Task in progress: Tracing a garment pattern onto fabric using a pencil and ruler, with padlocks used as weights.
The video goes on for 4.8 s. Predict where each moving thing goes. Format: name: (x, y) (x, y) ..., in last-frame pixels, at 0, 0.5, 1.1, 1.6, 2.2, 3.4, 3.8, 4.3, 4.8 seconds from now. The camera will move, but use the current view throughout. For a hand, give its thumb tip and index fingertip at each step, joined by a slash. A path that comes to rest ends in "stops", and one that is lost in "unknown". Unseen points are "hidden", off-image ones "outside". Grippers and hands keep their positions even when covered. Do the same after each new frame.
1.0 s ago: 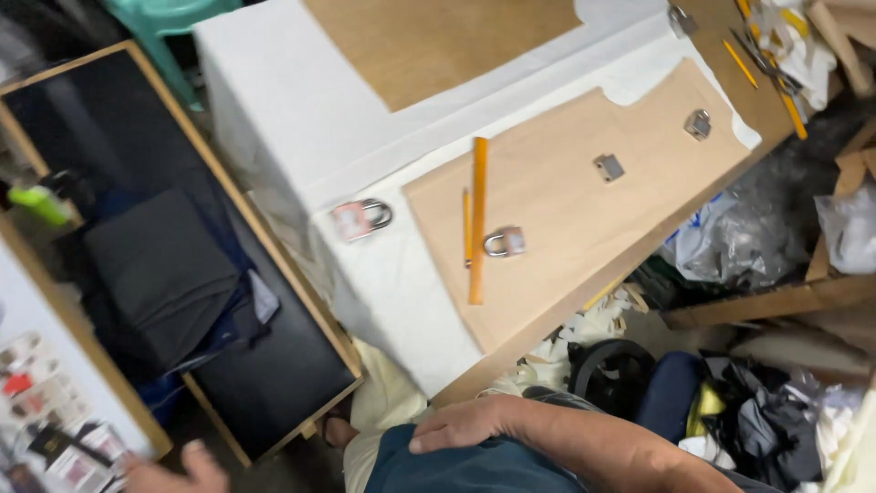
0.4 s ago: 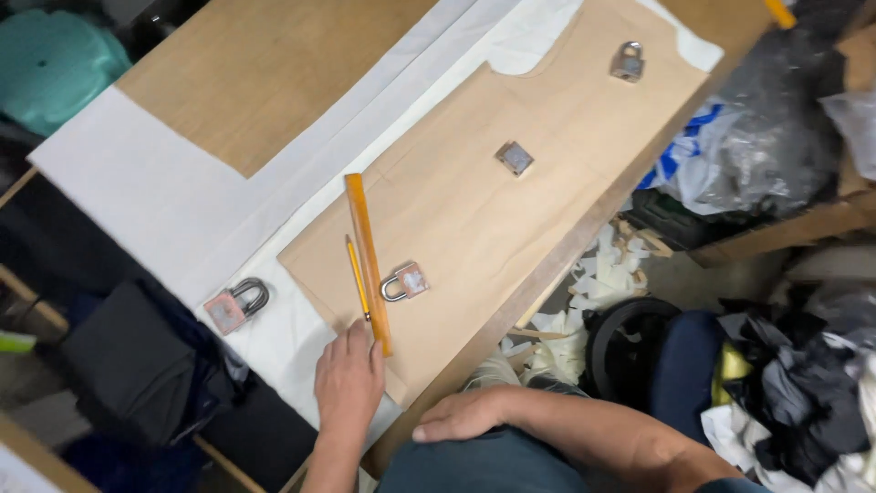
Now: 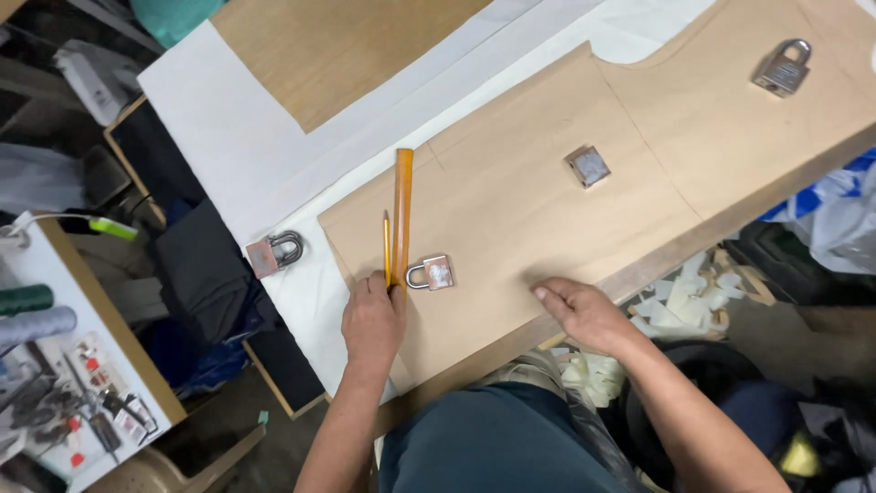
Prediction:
yellow pencil: (387, 251) (381, 249) (367, 300) (372, 266) (446, 181) (400, 177) (386, 152) (437, 105) (497, 59)
orange wooden ruler: (401, 236) (401, 236) (402, 242) (470, 173) (537, 118) (529, 112) (529, 109) (523, 118) (530, 116)
left hand: (395, 290)/(380, 280) (386, 282)/(379, 286) (376, 332)/(375, 329) (366, 305)/(361, 289) (431, 211)/(430, 201) (400, 190)/(402, 189) (381, 159)/(388, 163) (417, 101)/(432, 103) (480, 43)/(495, 55)
right hand: (541, 289)/(529, 291) (543, 292)/(541, 281) (431, 254)/(418, 217) (456, 177)/(495, 133) (526, 118)/(593, 70) (520, 110)/(598, 64) (519, 112)/(592, 61) (520, 124)/(594, 59) (520, 116)/(597, 68)

